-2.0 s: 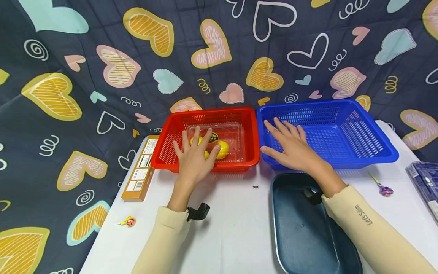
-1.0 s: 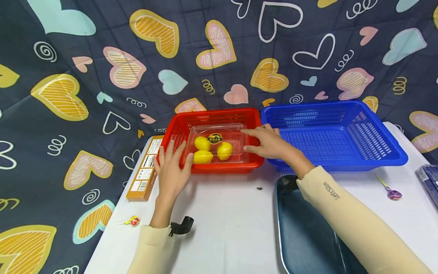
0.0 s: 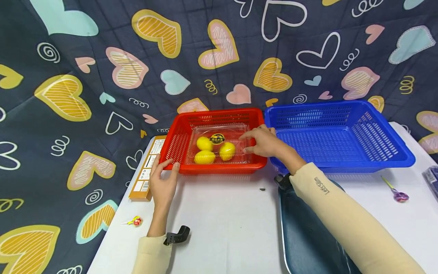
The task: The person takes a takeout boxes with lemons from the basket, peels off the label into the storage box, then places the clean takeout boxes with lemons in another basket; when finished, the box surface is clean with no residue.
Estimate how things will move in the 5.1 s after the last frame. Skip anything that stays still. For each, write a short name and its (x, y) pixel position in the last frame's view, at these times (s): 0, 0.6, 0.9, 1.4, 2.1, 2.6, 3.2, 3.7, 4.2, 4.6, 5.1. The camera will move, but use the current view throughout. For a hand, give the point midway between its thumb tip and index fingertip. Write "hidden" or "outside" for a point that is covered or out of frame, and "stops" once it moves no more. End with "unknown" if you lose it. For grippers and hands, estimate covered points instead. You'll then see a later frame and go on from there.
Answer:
clear plastic takeout box with lemons: (219, 145) (217, 145) (216, 144) (216, 144) (216, 143) (213, 140) (212, 139) (212, 138) (213, 139) (216, 138) (220, 135)
round black and gold label sticker: (218, 139) (215, 139) (214, 139) (214, 138) (214, 138) (211, 134) (209, 133) (208, 132) (209, 133) (210, 132) (214, 130)
right hand: (239, 146) (236, 143) (235, 141) (232, 134) (232, 141) (229, 137) (228, 133) (226, 129) (227, 128) (229, 123) (233, 121)

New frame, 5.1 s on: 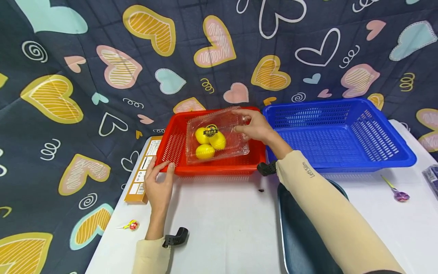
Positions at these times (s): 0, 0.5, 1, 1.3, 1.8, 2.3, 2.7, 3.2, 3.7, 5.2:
clear plastic takeout box with lemons: (217, 135) (222, 130) (229, 127) (234, 131) (238, 145) (237, 165) (237, 189) (235, 209) (234, 211) (228, 213)
round black and gold label sticker: (211, 131) (216, 123) (223, 123) (228, 128) (234, 141) (232, 164) (230, 189) (228, 210) (228, 205) (224, 205)
right hand: (230, 120) (240, 115) (251, 113) (259, 119) (270, 133) (270, 155) (268, 178) (259, 197) (259, 200) (258, 205)

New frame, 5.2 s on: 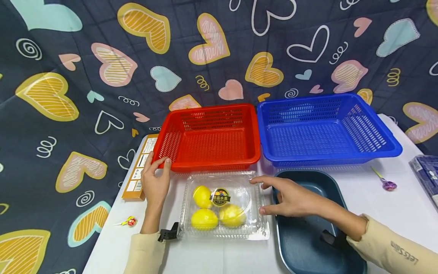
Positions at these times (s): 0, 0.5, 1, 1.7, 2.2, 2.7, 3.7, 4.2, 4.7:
left hand: (164, 159) (166, 156) (195, 176) (208, 197) (207, 198) stops
right hand: (253, 198) (255, 188) (253, 177) (227, 188) (215, 194) (214, 195) (215, 195) (215, 194) (218, 187)

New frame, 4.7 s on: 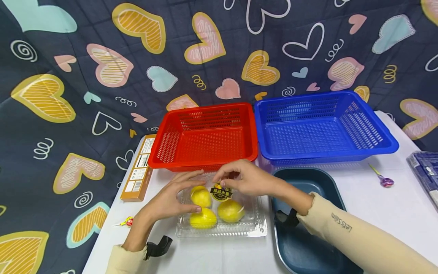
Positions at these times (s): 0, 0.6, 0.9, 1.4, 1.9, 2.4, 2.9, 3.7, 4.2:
round black and gold label sticker: (221, 192) (258, 179) (274, 179) (288, 193) (289, 199) stops
right hand: (215, 186) (253, 175) (270, 176) (282, 188) (283, 195) (283, 195) (285, 196) (289, 189) (304, 172)

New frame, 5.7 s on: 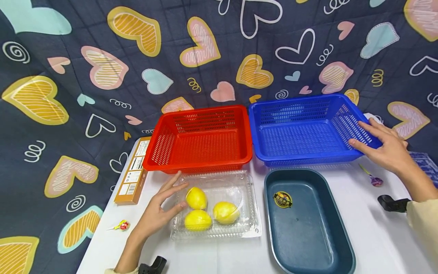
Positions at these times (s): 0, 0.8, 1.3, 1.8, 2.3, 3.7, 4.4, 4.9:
clear plastic takeout box with lemons: (216, 205) (215, 204) (215, 205) (212, 202) (209, 201) (246, 145) (267, 126) (281, 118)
left hand: (185, 194) (184, 194) (184, 194) (178, 191) (174, 185) (208, 132) (234, 114) (250, 106)

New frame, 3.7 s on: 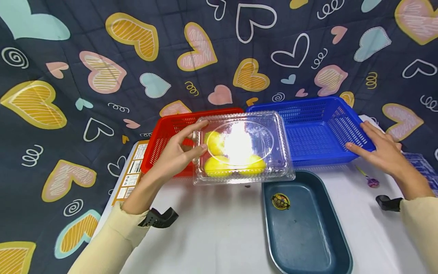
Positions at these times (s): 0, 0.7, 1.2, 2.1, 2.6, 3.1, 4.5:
clear plastic takeout box with lemons: (242, 147) (264, 128) (277, 121) (297, 117) (300, 121) (302, 123) (306, 131)
left hand: (205, 135) (230, 117) (246, 108) (271, 106) (276, 109) (278, 112) (274, 120)

